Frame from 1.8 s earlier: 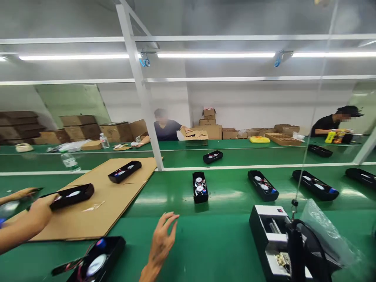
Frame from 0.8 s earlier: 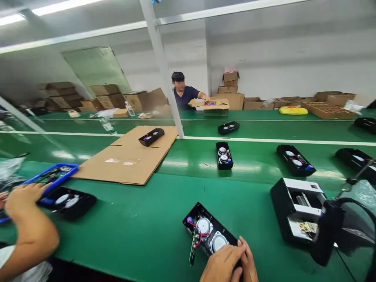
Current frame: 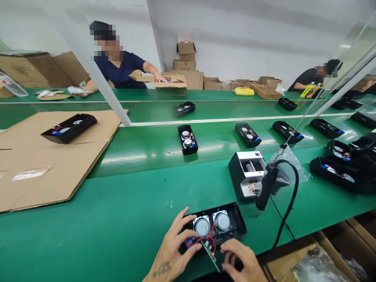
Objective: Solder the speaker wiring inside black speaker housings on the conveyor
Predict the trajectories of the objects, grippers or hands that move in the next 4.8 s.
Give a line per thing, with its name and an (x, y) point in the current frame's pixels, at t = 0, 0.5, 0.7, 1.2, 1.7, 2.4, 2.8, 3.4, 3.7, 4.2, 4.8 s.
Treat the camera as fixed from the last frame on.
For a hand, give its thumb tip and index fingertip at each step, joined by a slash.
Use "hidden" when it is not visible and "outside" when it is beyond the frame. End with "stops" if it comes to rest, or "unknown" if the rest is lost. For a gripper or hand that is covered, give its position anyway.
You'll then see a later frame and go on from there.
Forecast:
black speaker housing with wired circuit board: (212, 226) (211, 229) (211, 227) (213, 227) (213, 227) (211, 213) (212, 214) (211, 215) (212, 212) stops
left hand: (197, 243)/(198, 238) (189, 232)/(197, 234) (195, 244)/(202, 234) (203, 249)/(206, 243) (207, 250)/(208, 241) (205, 231)/(195, 220) (206, 231)/(193, 222) (205, 235)/(195, 226) (207, 232)/(197, 224) (208, 234)/(198, 228) (208, 229)/(197, 225)
right hand: (227, 260)/(222, 254) (214, 231)/(206, 226) (214, 240)/(208, 246) (217, 250)/(211, 252) (216, 256)/(210, 252) (208, 226)/(202, 213) (207, 227)/(201, 216) (205, 232)/(202, 217) (206, 228)/(200, 217) (207, 229)/(202, 218) (207, 225)/(201, 213)

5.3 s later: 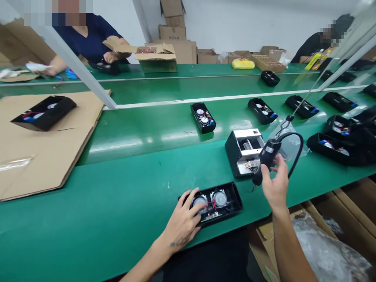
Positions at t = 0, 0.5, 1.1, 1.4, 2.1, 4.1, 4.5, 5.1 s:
black speaker housing with wired circuit board: (211, 204) (209, 202) (209, 200) (210, 200) (210, 200) (216, 199) (209, 200) (206, 201)
black corded electric screwdriver: (266, 161) (310, 170) (299, 156) (272, 156) (269, 145) (231, 225) (286, 204) (274, 147)
left hand: (204, 225)/(200, 219) (206, 222)/(200, 217) (207, 220)/(201, 216) (208, 220)/(201, 216) (207, 221)/(202, 216) (212, 213)/(216, 205) (206, 219)/(202, 216) (216, 215)/(216, 209)
right hand: (262, 166)/(275, 155) (280, 160)/(289, 161) (269, 150)/(276, 150) (255, 158)/(261, 156) (250, 152)/(256, 150) (199, 223)/(205, 221) (247, 193)/(254, 187) (254, 153)/(260, 152)

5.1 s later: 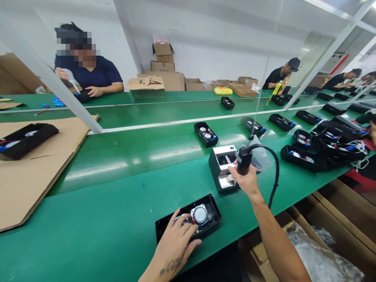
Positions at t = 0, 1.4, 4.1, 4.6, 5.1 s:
black speaker housing with wired circuit board: (189, 222) (187, 220) (158, 146) stops
black speaker housing with wired circuit board: hidden (3, 275) (3, 275) (3, 275) (61, 255)
black corded electric screwdriver: (244, 161) (233, 211) (238, 176) stops
left hand: (199, 235)/(199, 229) (199, 234)/(200, 229) (157, 146)/(154, 145) outside (81, 281)/(93, 263)
right hand: (228, 168)/(235, 166) (215, 215)/(219, 207) unknown

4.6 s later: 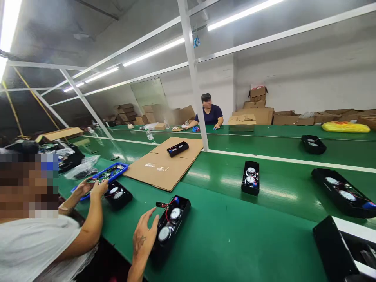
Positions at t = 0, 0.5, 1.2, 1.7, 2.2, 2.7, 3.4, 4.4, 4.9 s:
black speaker housing with wired circuit board: (170, 225) (194, 224) outside outside outside outside outside (291, 278) (294, 273)
left hand: (160, 215)/(157, 209) (189, 250)/(192, 242) (212, 260)/(213, 264) outside outside outside outside outside/(258, 281) outside

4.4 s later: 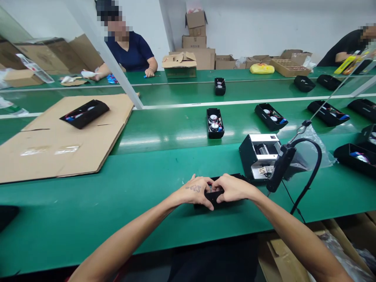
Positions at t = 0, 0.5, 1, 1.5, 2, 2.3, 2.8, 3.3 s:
black speaker housing with wired circuit board: (220, 191) (222, 189) (222, 191) (223, 203) stops
black corded electric screwdriver: (281, 168) (281, 168) (281, 168) (277, 166) (307, 181) (339, 174) (295, 171) (336, 178)
left hand: (215, 210)/(203, 201) (218, 205)/(206, 201) (217, 209)/(208, 204) (218, 223)/(214, 217) stops
right hand: (218, 203)/(216, 198) (215, 201)/(211, 193) (217, 206)/(211, 195) (275, 170)/(286, 161) (283, 177)/(286, 176) (309, 167)/(321, 156) (270, 172)/(278, 170) (299, 166)/(313, 163)

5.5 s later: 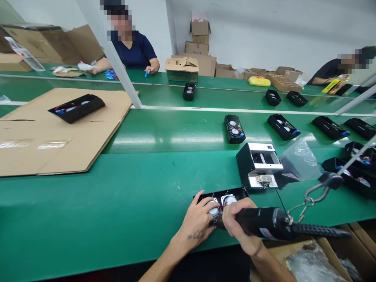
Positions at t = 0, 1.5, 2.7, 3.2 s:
black corded electric screwdriver: (258, 222) (328, 177) (257, 217) hidden
right hand: (225, 219)/(230, 214) (302, 165)/(308, 168) (225, 218)/(229, 209) unknown

